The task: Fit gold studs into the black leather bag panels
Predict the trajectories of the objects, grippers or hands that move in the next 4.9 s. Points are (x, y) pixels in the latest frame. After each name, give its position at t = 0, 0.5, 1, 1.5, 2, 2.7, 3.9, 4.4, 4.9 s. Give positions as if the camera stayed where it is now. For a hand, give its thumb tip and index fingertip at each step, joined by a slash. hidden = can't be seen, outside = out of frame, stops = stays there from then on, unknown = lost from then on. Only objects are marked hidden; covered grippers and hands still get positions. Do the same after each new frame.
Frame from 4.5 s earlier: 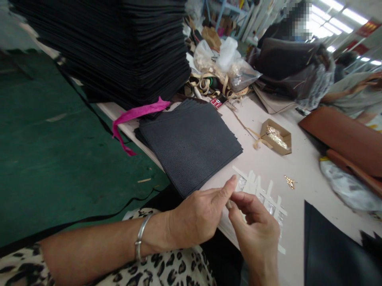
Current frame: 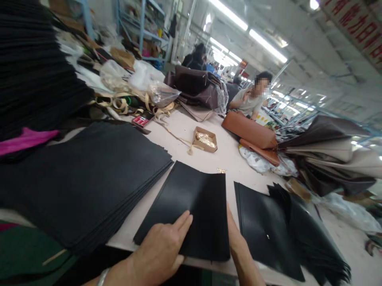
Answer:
black leather panel: (191, 211) (187, 214) (187, 214) (188, 215) (190, 211) (188, 205) (201, 214) (257, 223) (257, 223)
gold stud: hidden hidden hidden hidden hidden (191, 222) (200, 223) (271, 256) hidden
gold stud: hidden hidden hidden hidden hidden hidden hidden (173, 244) (142, 223)
left hand: (168, 255)/(192, 218) (169, 258)/(191, 228) (174, 260)/(191, 229) (181, 260)/(191, 229) (185, 259)/(191, 229) (186, 261)/(190, 232) (185, 253)/(195, 241) (172, 255)/(182, 213) (138, 283)/(159, 215)

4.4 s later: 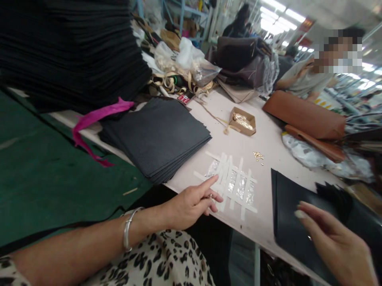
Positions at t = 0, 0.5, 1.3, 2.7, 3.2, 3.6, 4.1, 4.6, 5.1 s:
black leather panel: (160, 137) (160, 137) (154, 145) (171, 141) (221, 178) (215, 181) (218, 181) (219, 177) (217, 172)
gold stud: (211, 196) (188, 175) (157, 147) hidden hidden hidden hidden (218, 186) hidden
left hand: (210, 203)/(218, 176) (189, 208)/(201, 172) (116, 163)/(124, 164) unknown
right hand: (288, 215)/(286, 205) (196, 201)/(182, 198) (159, 146)/(158, 147) (163, 146)/(171, 147) (241, 174)/(239, 168) (269, 167)/(265, 163) (264, 164)/(260, 163) (245, 170)/(245, 168) (229, 185)/(223, 182)

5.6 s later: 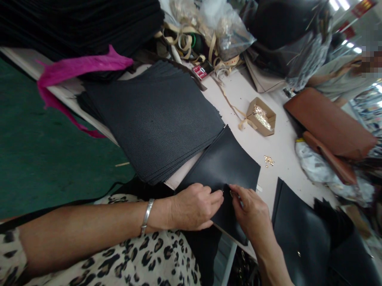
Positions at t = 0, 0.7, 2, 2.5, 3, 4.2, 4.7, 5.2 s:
black leather panel: (226, 175) (228, 175) (224, 174) (225, 186) (294, 224) stops
gold stud: hidden (224, 195) (224, 191) (231, 203) hidden hidden hidden hidden
gold stud: hidden hidden hidden hidden (208, 213) hidden (192, 206) (185, 206)
left hand: (213, 223)/(222, 201) (214, 220)/(219, 201) (214, 214)/(219, 204) (219, 227)/(233, 220) (211, 220)/(229, 184) (202, 215)/(197, 209) (194, 218)/(197, 211) (183, 217)/(189, 211)
right hand: (235, 195)/(229, 187) (228, 195)/(225, 195) (225, 193)/(225, 191) (265, 209)/(264, 197) (279, 240)/(279, 225) (203, 215)/(198, 208) (203, 216)/(193, 207) (198, 217)/(185, 207)

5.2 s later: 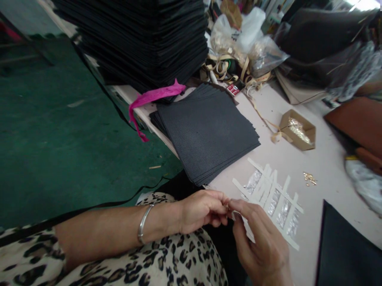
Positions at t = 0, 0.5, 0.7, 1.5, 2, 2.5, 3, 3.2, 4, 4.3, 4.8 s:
black leather panel: (208, 133) (208, 133) (208, 133) (208, 133) (208, 133) (208, 133) (198, 149) (196, 159) (194, 160) (197, 159) (203, 160)
gold stud: (228, 206) (210, 191) (202, 184) (173, 161) (180, 156) (186, 151) (193, 155) (192, 164) (186, 160) (187, 161) (196, 164)
left hand: (227, 216)/(231, 212) (201, 218)/(205, 212) (182, 208)/(187, 201) (166, 171)/(174, 163) (175, 153)/(177, 165) (172, 157)/(173, 162) (171, 152)/(175, 151) (169, 154)/(175, 150) (173, 163)/(178, 148) (173, 163)/(177, 166) (185, 163)/(190, 164)
right hand: (240, 219)/(230, 206) (213, 212)/(201, 207) (197, 197)/(187, 198) (179, 160)/(172, 161) (184, 166)/(175, 163) (191, 155)/(185, 154) (198, 155)/(193, 156) (195, 166)/(191, 168) (188, 161)/(187, 165) (188, 163)/(190, 168) (196, 166)/(198, 167)

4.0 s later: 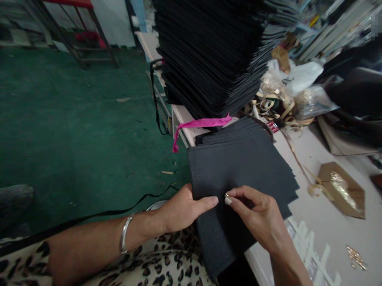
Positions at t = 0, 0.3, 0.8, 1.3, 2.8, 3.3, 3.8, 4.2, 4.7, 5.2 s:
black leather panel: (232, 195) (234, 195) (239, 197) (246, 204) (286, 249) (273, 243) (280, 246) (288, 250) (291, 247) (289, 242)
gold stud: (227, 195) (227, 196) (238, 204) (240, 203) hidden hidden hidden (295, 266) (294, 270) (293, 269)
left hand: (220, 198)/(223, 181) (219, 198)/(218, 200) (234, 204)/(233, 202) (240, 198)/(227, 209) (271, 273)/(303, 266) (252, 267)/(285, 267) (268, 282)/(294, 275) outside/(293, 279) outside/(296, 280) outside/(292, 282)
right hand: (230, 198)/(227, 200) (229, 199)/(228, 204) (239, 207)/(239, 207) (244, 208)/(239, 204) outside/(334, 276) (360, 265)/(348, 255) (366, 268)/(358, 263) (327, 268)/(316, 259) (300, 273)/(292, 269) (296, 269)/(292, 271)

